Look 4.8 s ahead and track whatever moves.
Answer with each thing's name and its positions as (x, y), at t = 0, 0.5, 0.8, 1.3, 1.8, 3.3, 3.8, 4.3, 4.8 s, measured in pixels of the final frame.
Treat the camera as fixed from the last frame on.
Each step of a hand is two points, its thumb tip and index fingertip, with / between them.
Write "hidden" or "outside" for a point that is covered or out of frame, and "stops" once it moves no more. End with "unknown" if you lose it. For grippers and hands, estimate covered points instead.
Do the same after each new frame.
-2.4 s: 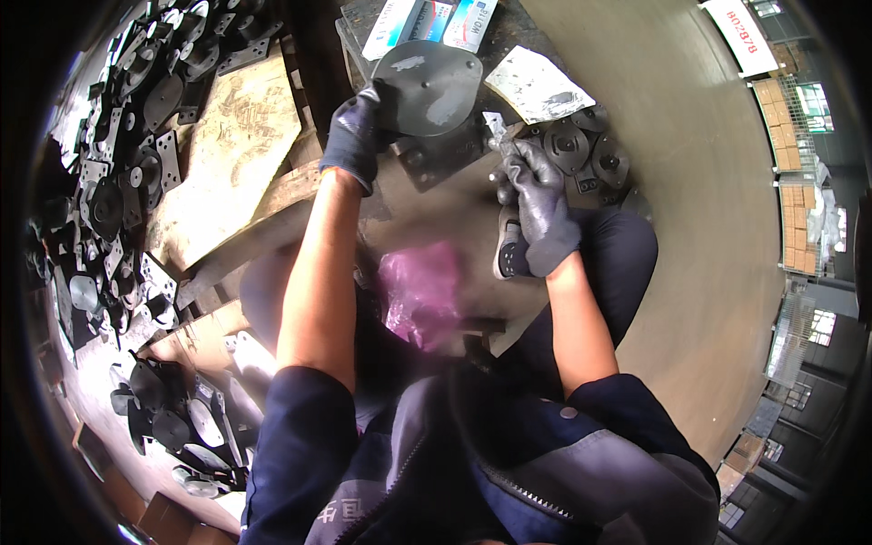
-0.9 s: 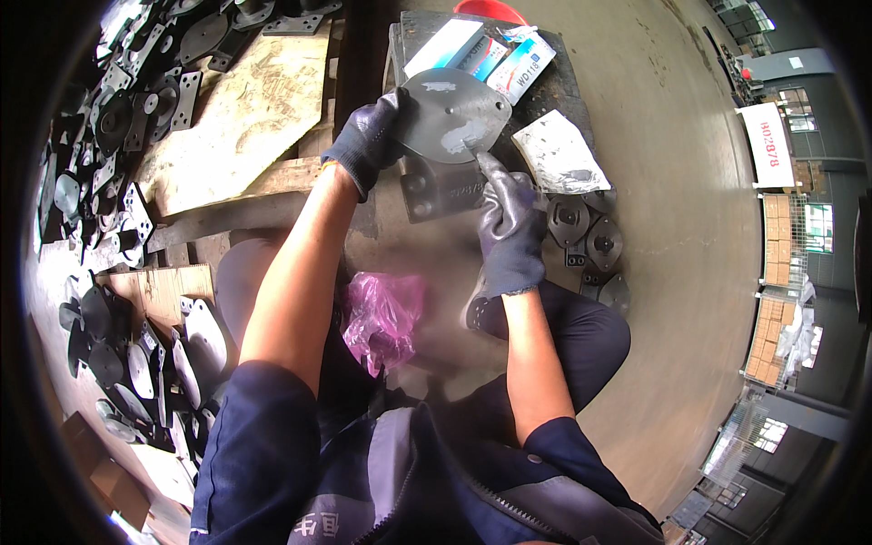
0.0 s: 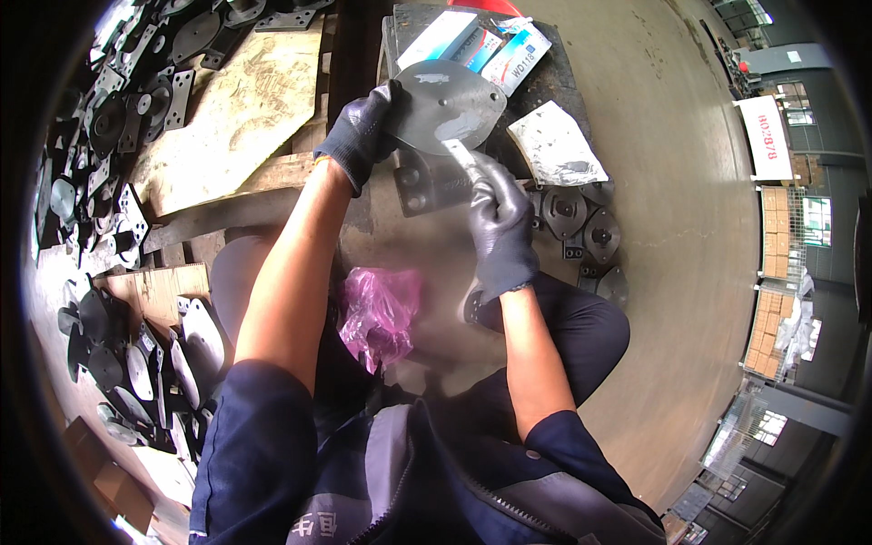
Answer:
thin metal scraper blade: (461, 155) (486, 146) (489, 138) (475, 135) (482, 131) (474, 133) (462, 153) (468, 148) (495, 135)
left hand: (395, 90)/(409, 110) (394, 92)/(406, 108) (407, 110)/(404, 99) (406, 117)/(404, 99) (407, 108)/(404, 102) (392, 87)/(407, 106) (402, 97)/(407, 100) stops
right hand: (489, 186)/(484, 158) (497, 183)/(494, 152) (501, 181)/(502, 144) (486, 188)/(482, 142) (494, 178)/(496, 138) (491, 181)/(489, 147) (467, 176)/(476, 162) (483, 168)/(485, 165) (507, 160)/(507, 156)

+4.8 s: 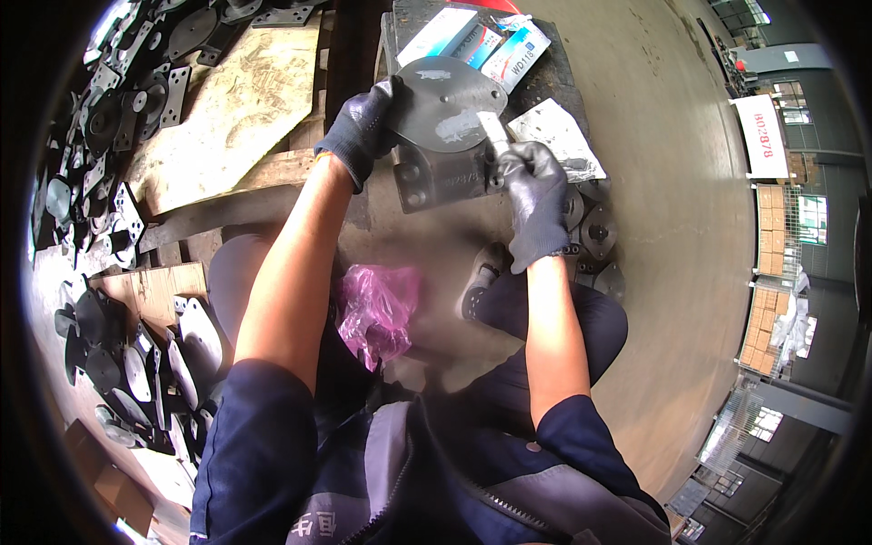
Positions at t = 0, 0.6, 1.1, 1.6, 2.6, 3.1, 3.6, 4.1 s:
thin metal scraper blade: (495, 132) (498, 132) (519, 125) (527, 98) (539, 58) (575, 178) (577, 172) (575, 167)
left hand: (399, 88)/(407, 105) (404, 105)/(405, 97) (405, 110)/(406, 97) (412, 132)/(415, 94) (373, 136)/(389, 130) (379, 105)/(394, 115) stops
right hand: (506, 157)/(506, 153) (509, 155)/(511, 153) (526, 151)/(526, 149) (514, 126)/(511, 114) (547, 82)/(537, 89) (584, 197)/(584, 196) (576, 188)/(578, 188) (572, 182)/(573, 175)

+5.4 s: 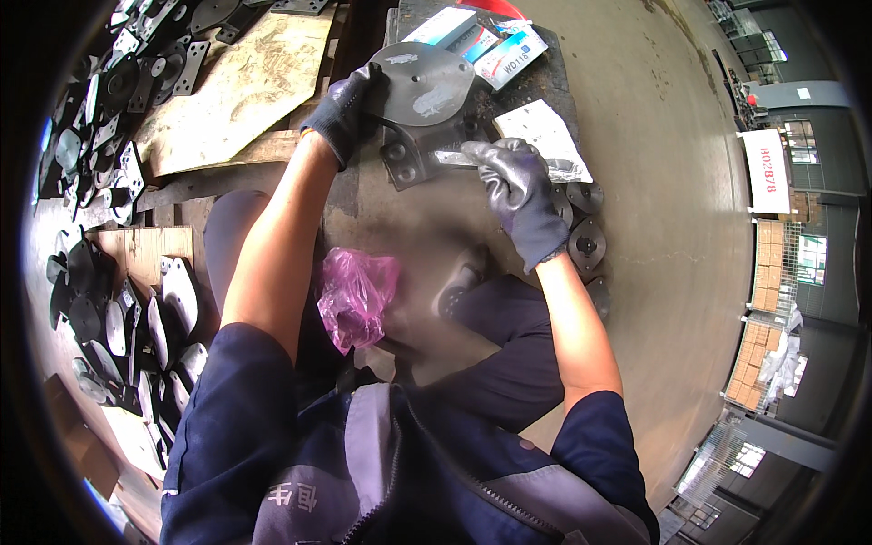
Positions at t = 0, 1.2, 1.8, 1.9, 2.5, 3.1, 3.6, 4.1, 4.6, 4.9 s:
thin metal scraper blade: (456, 158) (459, 157) (468, 150) (472, 149) (474, 154) (467, 155) (465, 159) (443, 169) (477, 181) (573, 192)
right hand: (481, 164)/(472, 155) (497, 165)/(478, 152) (501, 158)/(493, 150) (503, 158)/(495, 151) (493, 184)/(488, 163) (486, 182)/(482, 169) (469, 192)/(474, 169) (450, 191)/(452, 178) (494, 205)/(494, 191) (572, 209)/(568, 204)

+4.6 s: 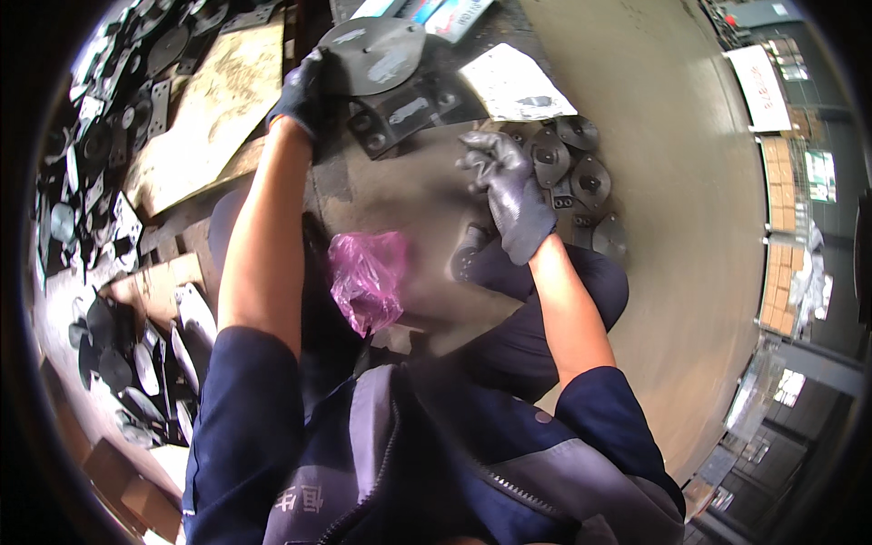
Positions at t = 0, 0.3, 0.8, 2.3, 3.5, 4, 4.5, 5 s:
thin metal scraper blade: (454, 135) (559, 128) (546, 118) (438, 109) (420, 116) (406, 129) (436, 113) (427, 117)
right hand: (477, 154)/(473, 140) (562, 145)/(557, 141) (551, 134)/(554, 132) (461, 138)/(456, 120) (437, 145)/(434, 128) (425, 154)/(420, 135) (448, 147)/(449, 123) (437, 146)/(437, 128)

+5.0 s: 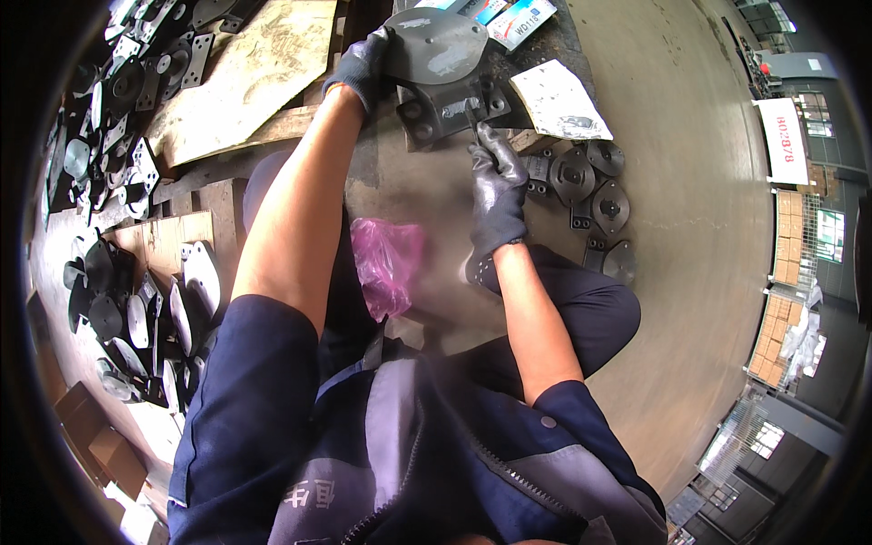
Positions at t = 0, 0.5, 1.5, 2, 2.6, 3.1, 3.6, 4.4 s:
thin metal scraper blade: (473, 117) (447, 127) (478, 115) (488, 113) (466, 116) (467, 127) (485, 111) (473, 114)
right hand: (479, 146)/(481, 130) (462, 157)/(460, 141) (488, 142)/(486, 131) (489, 151)/(500, 125) (477, 159)/(473, 139) (475, 158)/(478, 136) (499, 150)/(499, 134) (479, 150)/(481, 135)

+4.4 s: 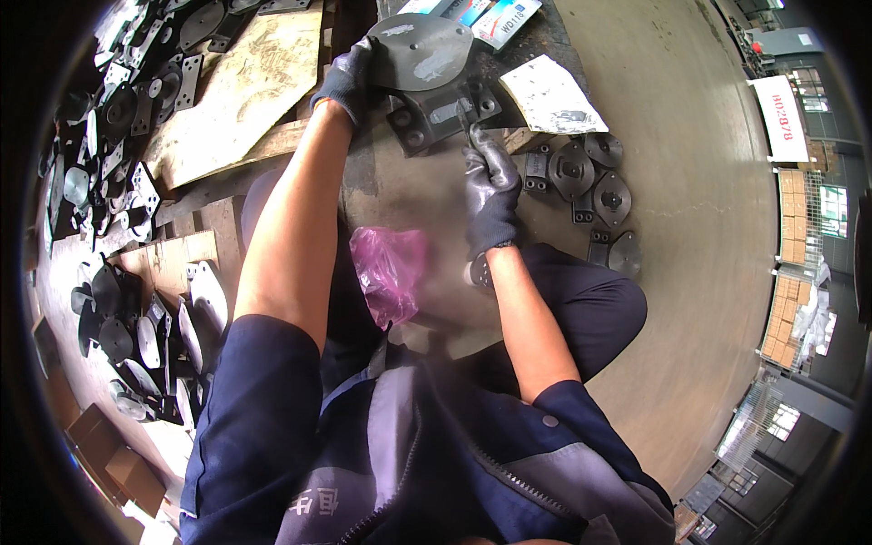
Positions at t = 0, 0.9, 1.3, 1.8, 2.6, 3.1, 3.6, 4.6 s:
thin metal scraper blade: (465, 117) (580, 147) (581, 140) (563, 133) (476, 115) (475, 118) (467, 116) (452, 131)
right hand: (473, 153)/(474, 137) (576, 167)/(580, 153) (585, 160)/(586, 141) (566, 151)/(563, 143) (494, 156)/(496, 134) (488, 154)/(491, 127) (478, 150)/(478, 131) (468, 158)/(462, 148)

